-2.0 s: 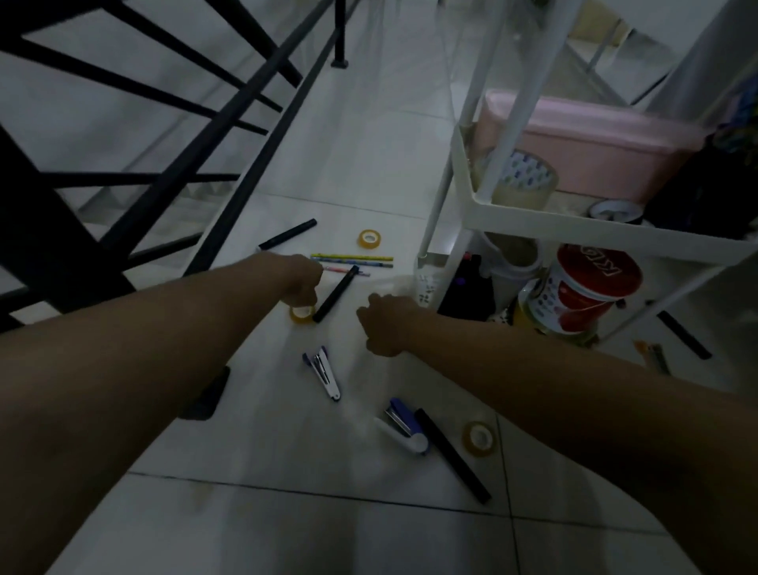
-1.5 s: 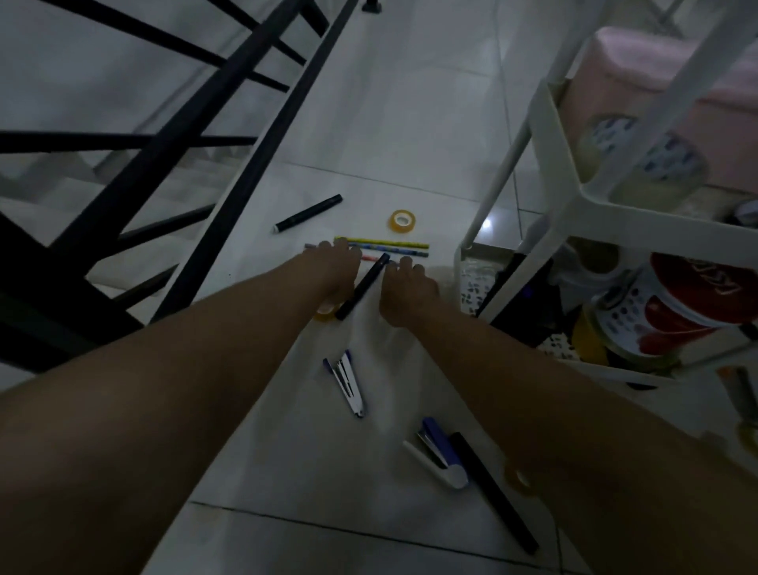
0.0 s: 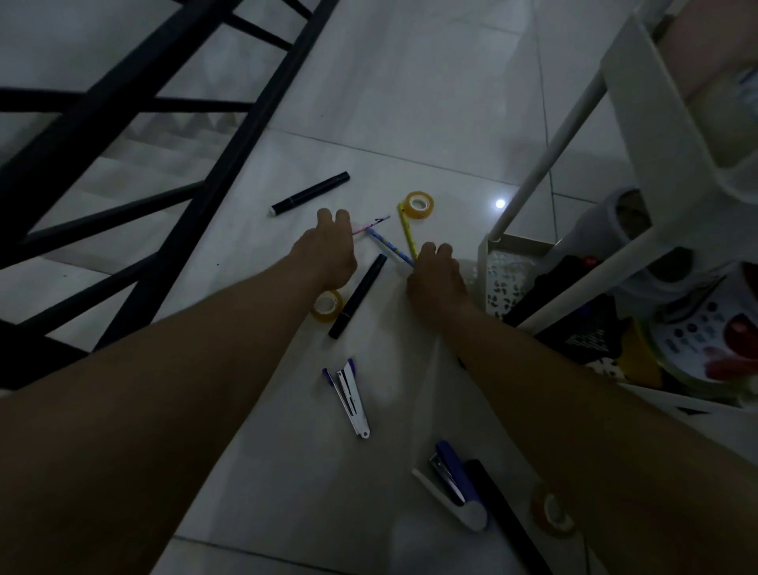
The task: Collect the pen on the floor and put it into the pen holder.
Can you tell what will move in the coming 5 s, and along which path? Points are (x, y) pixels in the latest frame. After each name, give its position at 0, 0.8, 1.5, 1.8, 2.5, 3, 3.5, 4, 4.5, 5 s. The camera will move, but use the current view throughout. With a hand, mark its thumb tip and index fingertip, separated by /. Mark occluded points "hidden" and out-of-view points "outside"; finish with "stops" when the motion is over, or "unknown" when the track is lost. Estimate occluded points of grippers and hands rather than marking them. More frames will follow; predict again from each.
bunch of colorful pens: (391, 237) (384, 219) (376, 157) (472, 56) hidden hidden hidden hidden outside outside
left hand: (342, 250)/(341, 229) (380, 194)/(372, 201) (402, 140)/(411, 175) (522, 96)/(512, 156) unknown
right hand: (422, 269)/(424, 256) (393, 273)/(388, 247) (399, 251)/(395, 242) (496, 254)/(515, 234) unknown

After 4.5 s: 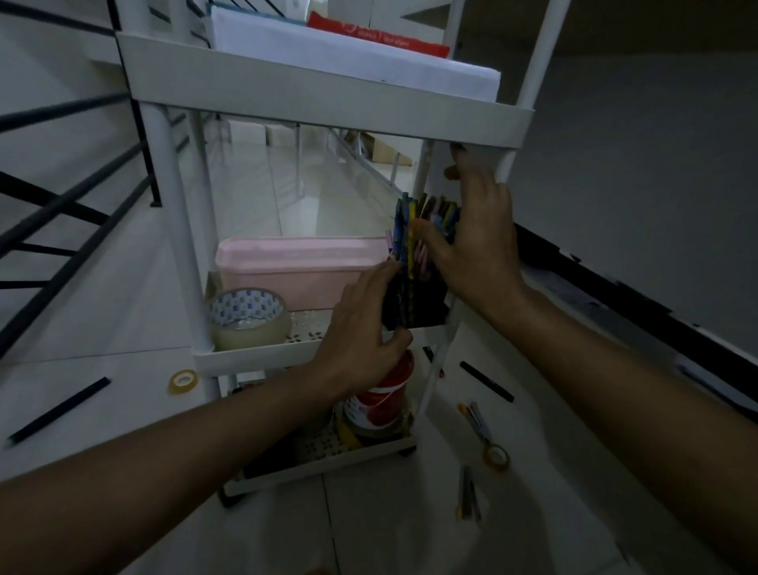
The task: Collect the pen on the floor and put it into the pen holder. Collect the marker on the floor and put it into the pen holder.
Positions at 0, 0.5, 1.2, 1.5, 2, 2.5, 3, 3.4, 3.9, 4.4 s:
bunch of colorful pens: (413, 247) (390, 252) (397, 255) stops
black marker: outside outside outside outside outside (286, 520) (276, 401) (262, 432) hidden hidden
black marker with blue end: (109, 483) (109, 483) (109, 483) (109, 483) (109, 483) (109, 483) (109, 483) (109, 483) (109, 483) (120, 471)
left hand: (407, 325)/(397, 257) (390, 316)/(386, 272) (282, 568)/(299, 562) outside (216, 566)/(235, 541) (226, 534)/(263, 468) (233, 520)/(256, 428) (231, 533)/(253, 439) (167, 545)/(161, 540) (122, 523)/(134, 488)
right hand: (416, 214)/(449, 147) (397, 231)/(397, 221) (300, 521)/(289, 504) outside outside/(232, 567) (271, 510)/(257, 452) (275, 403)/(282, 370) (263, 425)/(258, 413) (231, 533)/(225, 519) (182, 542)/(176, 537)

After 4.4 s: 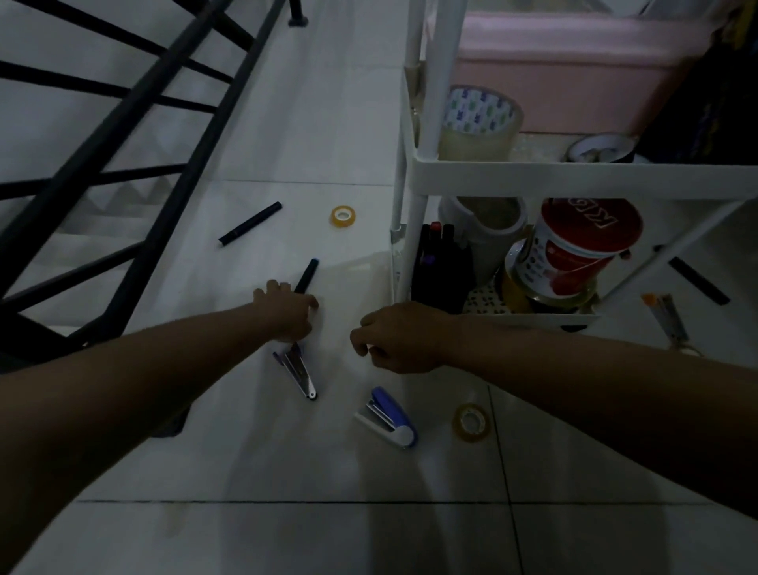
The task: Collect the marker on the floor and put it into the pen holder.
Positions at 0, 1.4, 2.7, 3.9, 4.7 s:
black marker with blue end: (303, 283) (477, 329) (461, 272) (471, 266) (471, 266)
black marker with white end: (250, 223) (250, 223) (250, 223) (250, 223) (264, 238)
left hand: (309, 323)/(313, 300) (397, 350)/(412, 311) (392, 360)/(419, 295) (265, 287)/(263, 255) (245, 269)/(243, 239)
right hand: (369, 351)/(361, 346) (490, 331)/(481, 313) (452, 275)/(444, 244) (303, 308)/(295, 276) (309, 325)/(300, 306)

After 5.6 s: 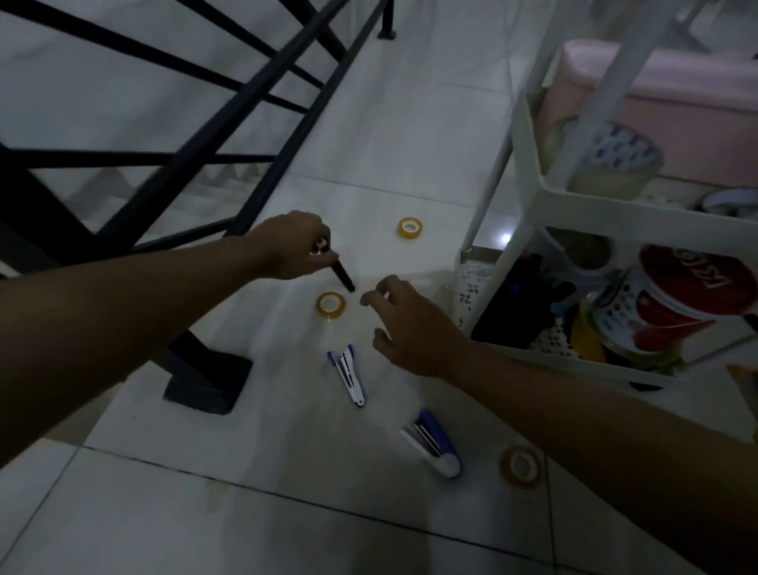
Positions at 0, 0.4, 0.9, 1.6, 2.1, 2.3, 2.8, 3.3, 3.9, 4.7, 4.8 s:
black marker with white end: (335, 266) (441, 355) (570, 398) (599, 284) (581, 280) (542, 291) (533, 302) stops
left hand: (338, 255)/(324, 250) (448, 354)/(419, 337) (538, 392)/(521, 363) (495, 383)/(515, 300) (493, 379)/(503, 304) (490, 382)/(503, 303) (495, 383)/(505, 326) (571, 449)/(587, 417) (711, 483)/(746, 442) (748, 479)/(757, 433) (739, 479)/(749, 433)
right hand: (376, 331)/(365, 298) (429, 363)/(433, 322) (557, 414)/(553, 380) (578, 287)/(591, 263) (570, 280)/(580, 249) (548, 284)/(544, 256) (518, 317)/(530, 285) (620, 423)/(623, 417) outside outside outside

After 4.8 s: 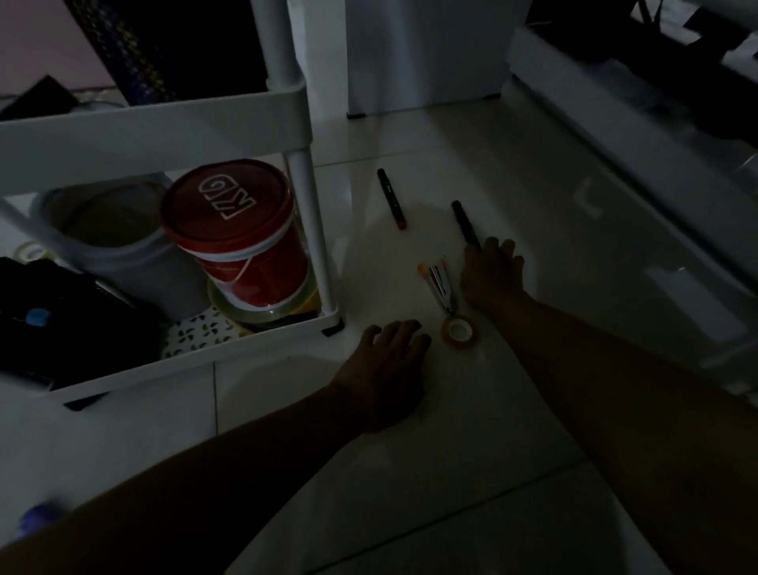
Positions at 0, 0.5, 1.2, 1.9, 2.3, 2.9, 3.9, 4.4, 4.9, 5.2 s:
black marker: (468, 230) (452, 256) (345, 355) (182, 416) (133, 406) outside outside hidden hidden hidden
left hand: (424, 383)/(429, 331) (393, 408)/(410, 348) (227, 455)/(266, 386) (152, 447)/(161, 438) (60, 415)/(86, 404) outside outside (56, 410)/(1, 286) (216, 486)/(256, 387) (338, 478)/(368, 389)
right hand: (472, 272)/(476, 250) (463, 259)/(466, 243) (347, 334)/(366, 317) (244, 374)/(249, 367) (235, 393)/(219, 374) (182, 383)/(197, 371) (237, 437)/(194, 350) (248, 442)/(205, 356) (322, 408)/(315, 357) (408, 363)/(400, 304)

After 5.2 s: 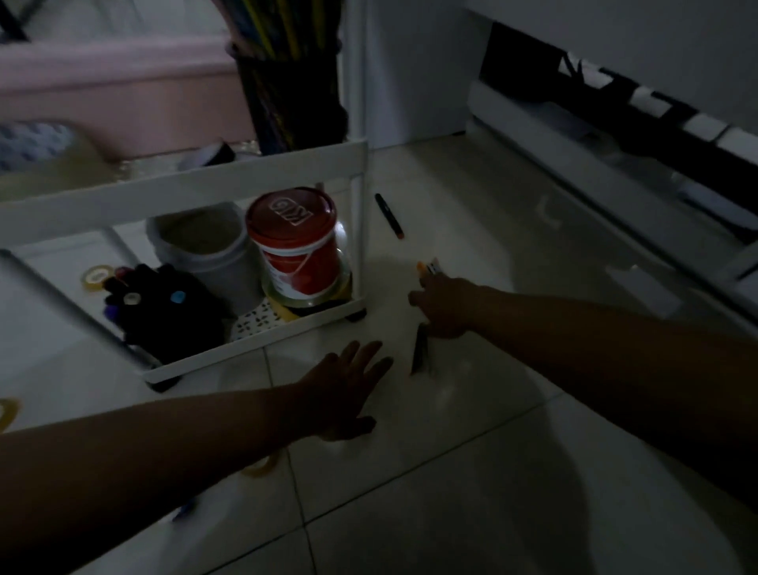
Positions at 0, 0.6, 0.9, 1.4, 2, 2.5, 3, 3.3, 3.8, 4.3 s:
black marker with red end: (390, 216) (390, 216) (387, 215) (423, 238) (387, 303) (265, 350) (183, 350) (139, 299) (111, 279) (150, 279)
left hand: (377, 420)/(392, 353) (410, 373)/(403, 327) (410, 375)/(403, 327) (403, 375)/(403, 328) (347, 381)/(357, 331) (229, 382)/(219, 379) (123, 387)/(119, 375) (79, 324)/(78, 307) (94, 280)/(87, 283) (137, 293)/(119, 257)
right hand: (421, 331)/(409, 289) (395, 265)/(399, 231) (386, 253)/(389, 229) (405, 267)/(407, 252) (397, 261)/(399, 265) (286, 316)/(293, 323) (299, 394)/(270, 332) (306, 393)/(274, 335) (298, 389)/(266, 335) (302, 392)/(266, 339)

